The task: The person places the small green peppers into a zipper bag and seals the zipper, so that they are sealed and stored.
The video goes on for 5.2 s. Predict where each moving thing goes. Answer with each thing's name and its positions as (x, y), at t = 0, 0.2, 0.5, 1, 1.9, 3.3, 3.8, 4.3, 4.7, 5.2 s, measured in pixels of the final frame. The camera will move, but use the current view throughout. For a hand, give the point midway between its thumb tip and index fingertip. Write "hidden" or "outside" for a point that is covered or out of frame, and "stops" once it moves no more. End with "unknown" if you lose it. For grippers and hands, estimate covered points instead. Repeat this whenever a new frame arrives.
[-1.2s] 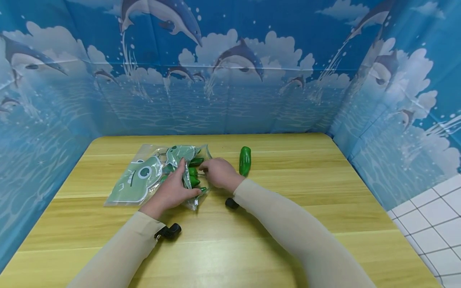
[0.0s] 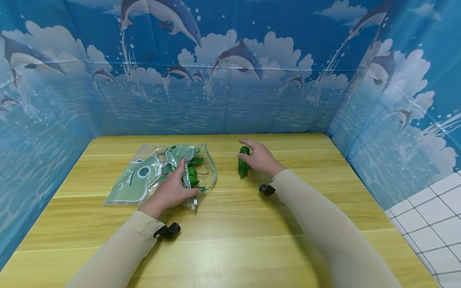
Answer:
small green pepper: (243, 161) (243, 161) (244, 160) (244, 161) (235, 161) (235, 162) (235, 163) (236, 161) (236, 156) (220, 163)
right hand: (245, 147) (249, 148) (251, 150) (250, 156) (246, 163) (246, 163) (246, 163) (248, 162) (247, 157) (232, 163)

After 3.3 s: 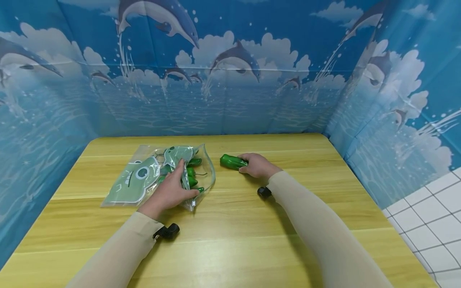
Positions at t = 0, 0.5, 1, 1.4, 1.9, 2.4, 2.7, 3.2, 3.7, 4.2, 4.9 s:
small green pepper: (233, 162) (233, 163) (234, 162) (234, 156) (219, 164) (208, 170) (205, 172) (203, 171) (200, 171) (198, 173) (196, 172)
right hand: (245, 163) (245, 163) (246, 162) (246, 157) (230, 163) (220, 169) (218, 170) (216, 170) (214, 169) stops

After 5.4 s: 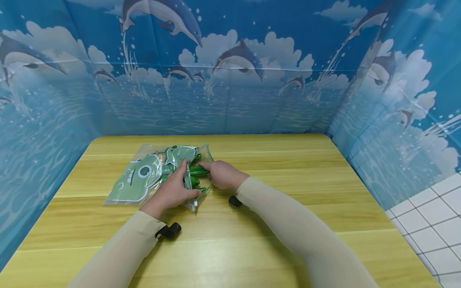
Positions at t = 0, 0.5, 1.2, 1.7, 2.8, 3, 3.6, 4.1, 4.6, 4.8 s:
right hand: (209, 169) (205, 170) (210, 172) (208, 171) (206, 170) (205, 170) (207, 168) (217, 163) (224, 163) (226, 163)

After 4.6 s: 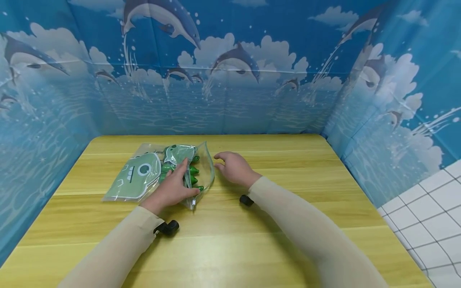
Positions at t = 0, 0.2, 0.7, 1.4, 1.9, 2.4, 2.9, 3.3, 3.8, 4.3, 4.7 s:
left hand: (201, 173) (201, 173) (203, 173) (205, 171) (206, 170) (203, 177) (204, 196) (205, 204) stops
right hand: (221, 162) (223, 162) (225, 162) (227, 161) (231, 161) (233, 161) unknown

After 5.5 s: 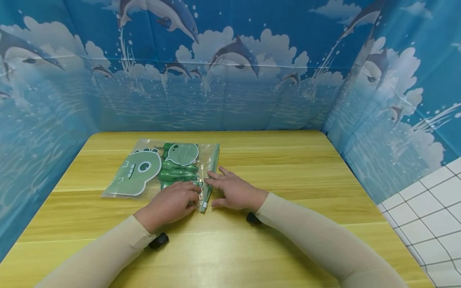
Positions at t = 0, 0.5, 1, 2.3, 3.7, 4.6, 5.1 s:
left hand: (203, 207) (203, 206) (200, 199) (200, 195) (201, 191) stops
right hand: (214, 193) (212, 193) (210, 192) (207, 193) stops

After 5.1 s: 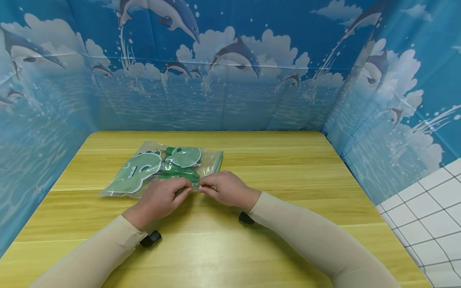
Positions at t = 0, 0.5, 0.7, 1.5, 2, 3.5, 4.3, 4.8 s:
right hand: (206, 191) (206, 190) (206, 190) (208, 188) (209, 187) (213, 185) (215, 181) (217, 180)

